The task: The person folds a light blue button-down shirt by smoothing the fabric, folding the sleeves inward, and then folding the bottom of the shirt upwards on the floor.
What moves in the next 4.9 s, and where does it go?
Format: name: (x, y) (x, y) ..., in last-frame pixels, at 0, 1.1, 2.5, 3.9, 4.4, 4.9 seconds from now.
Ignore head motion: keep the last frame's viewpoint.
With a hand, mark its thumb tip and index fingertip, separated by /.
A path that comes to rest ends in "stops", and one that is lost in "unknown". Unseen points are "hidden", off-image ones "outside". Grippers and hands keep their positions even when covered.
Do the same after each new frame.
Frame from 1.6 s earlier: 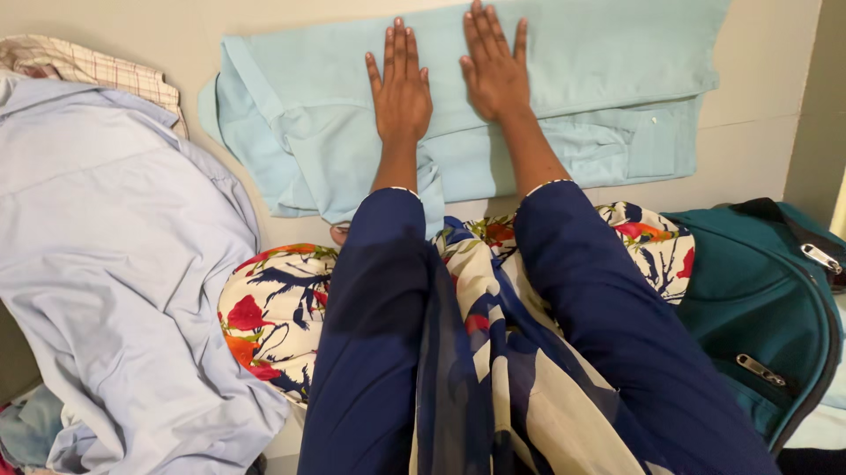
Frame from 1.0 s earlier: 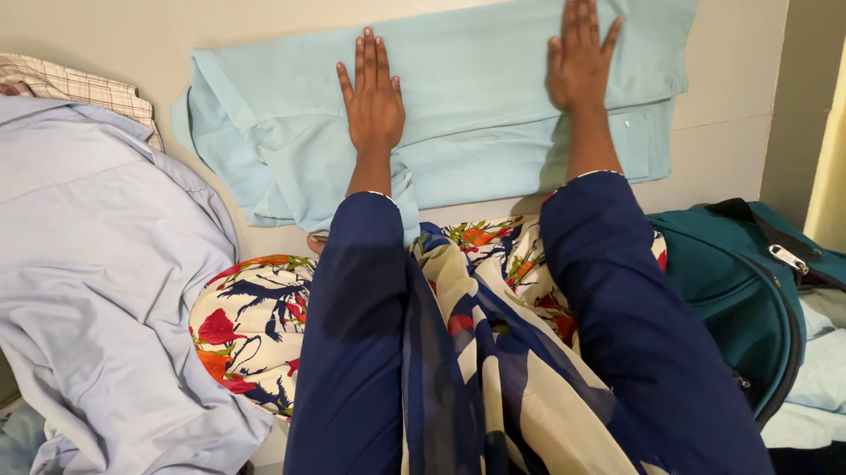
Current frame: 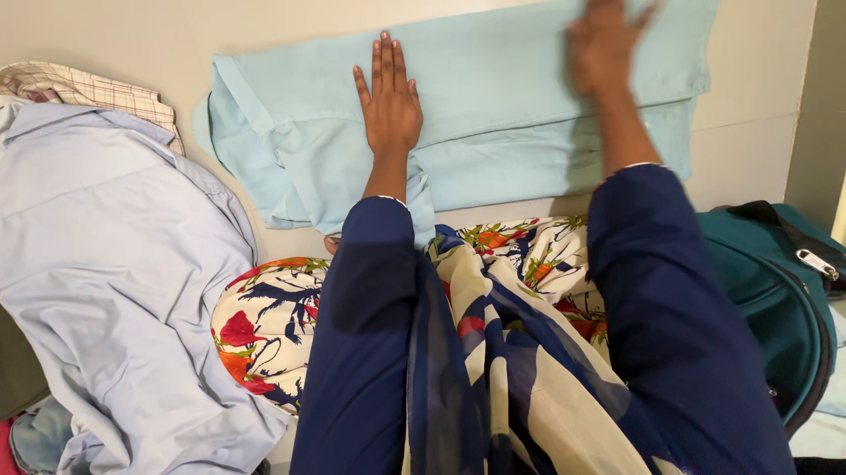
left hand: (408, 80)/(393, 41) (408, 79)/(393, 40) (419, 78)/(396, 39) (326, 60)/(294, 46) (261, 51)/(225, 39) (270, 54)/(218, 46)
right hand: (576, 18)/outside (556, 40)/(573, 2) (666, 20)/outside (670, 16)/outside (673, 16)/outside (664, 11)/outside

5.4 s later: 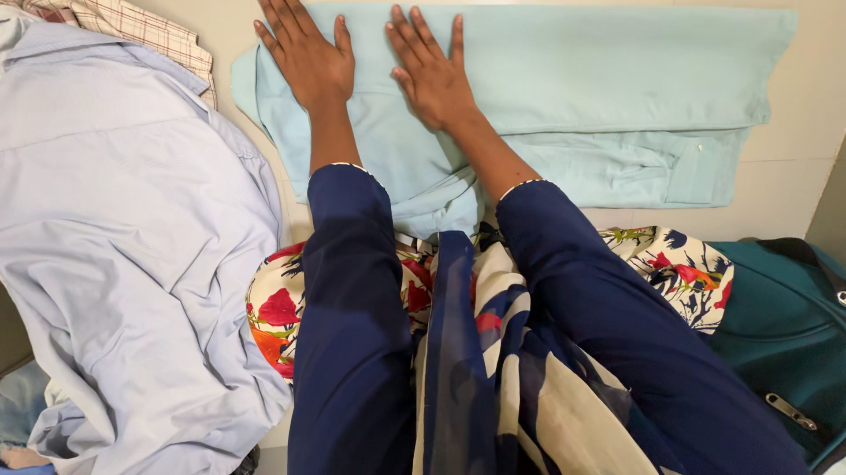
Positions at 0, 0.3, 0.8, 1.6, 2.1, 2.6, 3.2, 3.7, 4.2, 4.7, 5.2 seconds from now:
light blue button-down shirt: (502, 108) (502, 108) (502, 108) (502, 108) (502, 108) (502, 108) (490, 156) (489, 162) stops
left hand: (339, 14)/outside (336, 10)/outside (340, 11)/outside (339, 16)/outside (338, 14)/outside (400, 73)/(368, 39) (438, 236)/(418, 211) (449, 177)/(438, 182) (456, 162)/(459, 160) (500, 212)/(509, 173) (476, 191)/(495, 173)
right hand: (394, 69)/(390, 23) (451, 63)/(461, 15) (583, 53)/(608, 13) (729, 52)/(765, 20) (742, 53)/(796, 23) (589, 128)/(622, 80) (462, 251)/(453, 222) (489, 216)/(499, 191) (502, 202)/(507, 188) (498, 208)/(504, 188) (513, 221)/(493, 208)

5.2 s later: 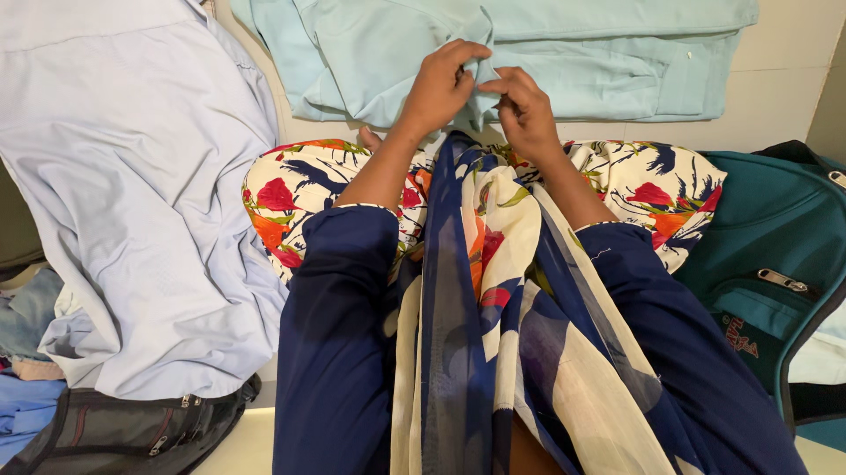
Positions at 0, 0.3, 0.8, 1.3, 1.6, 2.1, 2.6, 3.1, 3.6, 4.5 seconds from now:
left hand: (467, 74)/(486, 50) (462, 63)/(471, 41) (461, 64)/(457, 53) (499, 92)/(500, 74) (512, 102)/(529, 62) (502, 95)/(511, 51) (490, 146)/(503, 29) (493, 122)/(493, 105) (504, 115)/(510, 103) outside
right hand: (506, 104)/(484, 87) (514, 90)/(509, 70) (531, 87)/(532, 83) (520, 72)/(537, 66) (533, 73)/(538, 60) (518, 95)/(534, 69) (512, 139)/(519, 138) (531, 127)/(539, 119) (511, 110)/(521, 91) (715, 210)/(755, 192)

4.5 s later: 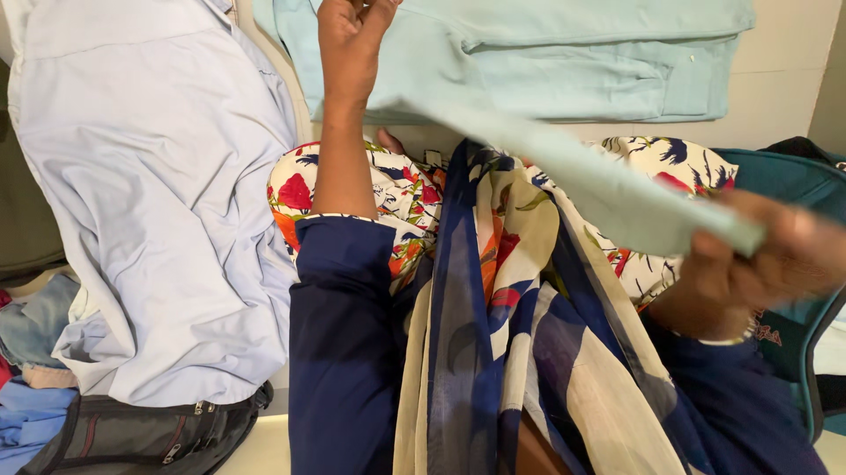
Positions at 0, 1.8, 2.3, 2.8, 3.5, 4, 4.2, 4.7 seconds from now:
light blue button-down shirt: (492, 55) (509, 40) (504, 39) (495, 38) (520, 35) (512, 26) stops
left hand: outside/(390, 2) (368, 39)/(370, 33) outside outside outside outside outside outside

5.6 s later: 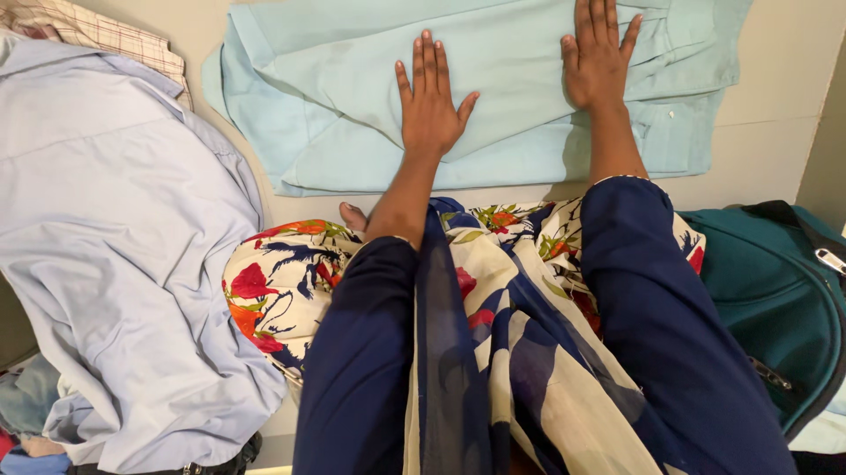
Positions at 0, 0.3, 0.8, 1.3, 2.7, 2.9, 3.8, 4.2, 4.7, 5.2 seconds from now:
left hand: (476, 92)/(435, 44) (475, 90)/(435, 43) (473, 95)/(435, 44) (475, 93)/(434, 42) (392, 82)/(350, 49) (358, 73)/(320, 40) (301, 51)/(290, 47) (360, 38)/(348, 5) (442, 91)/(410, 55) (380, 81)/(341, 51)
right hand: (567, 35)/outside (518, 43)/(528, 8) (467, 74)/(479, 26) (535, 33)/outside (447, 73)/(461, 30) (447, 73)/(461, 31) (450, 75)/(462, 34) (453, 74)/(463, 34) (462, 72)/(462, 34) unknown

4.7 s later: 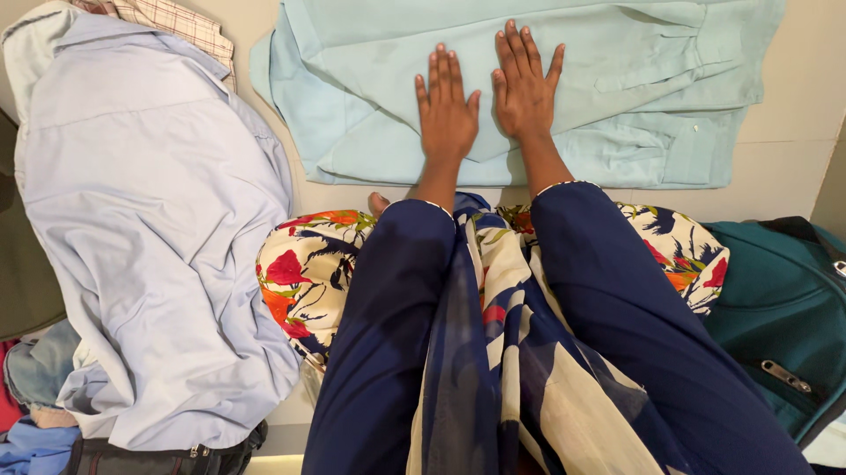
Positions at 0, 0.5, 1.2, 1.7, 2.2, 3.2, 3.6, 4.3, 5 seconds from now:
left hand: (476, 89)/(448, 51) (416, 75)/(381, 44) (382, 57)/(332, 34) (466, 87)/(440, 52) (432, 83)/(405, 48) stops

